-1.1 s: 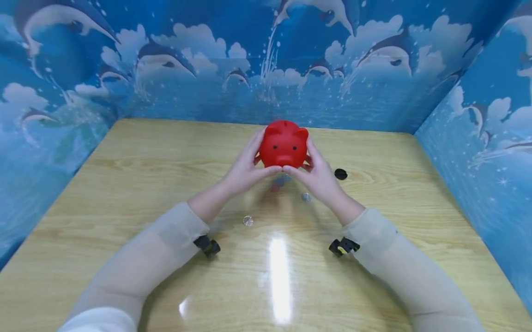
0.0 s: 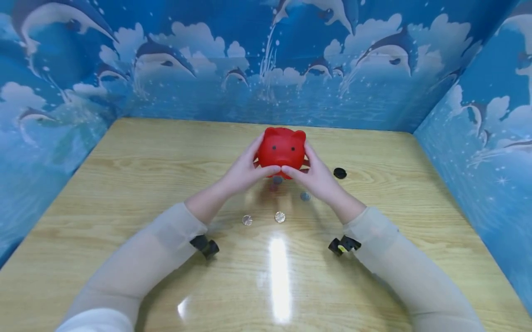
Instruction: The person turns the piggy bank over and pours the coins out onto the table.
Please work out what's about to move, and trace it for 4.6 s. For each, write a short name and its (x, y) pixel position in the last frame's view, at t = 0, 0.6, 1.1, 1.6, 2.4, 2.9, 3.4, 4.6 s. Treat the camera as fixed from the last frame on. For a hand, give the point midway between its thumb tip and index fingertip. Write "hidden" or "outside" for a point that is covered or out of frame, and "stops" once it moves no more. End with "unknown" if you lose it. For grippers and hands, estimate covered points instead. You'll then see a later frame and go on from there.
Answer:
red piggy bank: (282, 151) (282, 150) (282, 147) (282, 143) (281, 164) (281, 168) (280, 166) (278, 160)
left hand: (275, 147) (274, 147) (276, 146) (275, 145) (277, 167) (276, 171) (274, 168) (273, 163)
right hand: (289, 149) (288, 150) (289, 148) (289, 148) (290, 167) (290, 170) (288, 169) (286, 162)

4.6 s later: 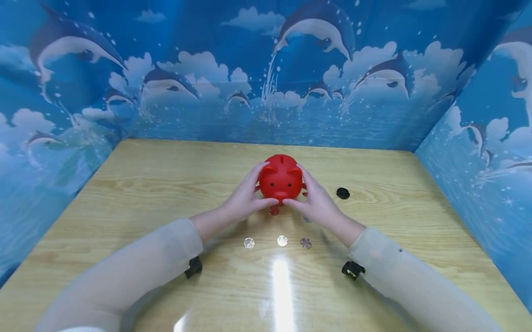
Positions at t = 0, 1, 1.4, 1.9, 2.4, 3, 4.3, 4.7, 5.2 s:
red piggy bank: (280, 179) (280, 179) (280, 179) (280, 177) (281, 174) (279, 169) stops
right hand: (288, 181) (287, 180) (287, 179) (287, 177) (287, 174) stops

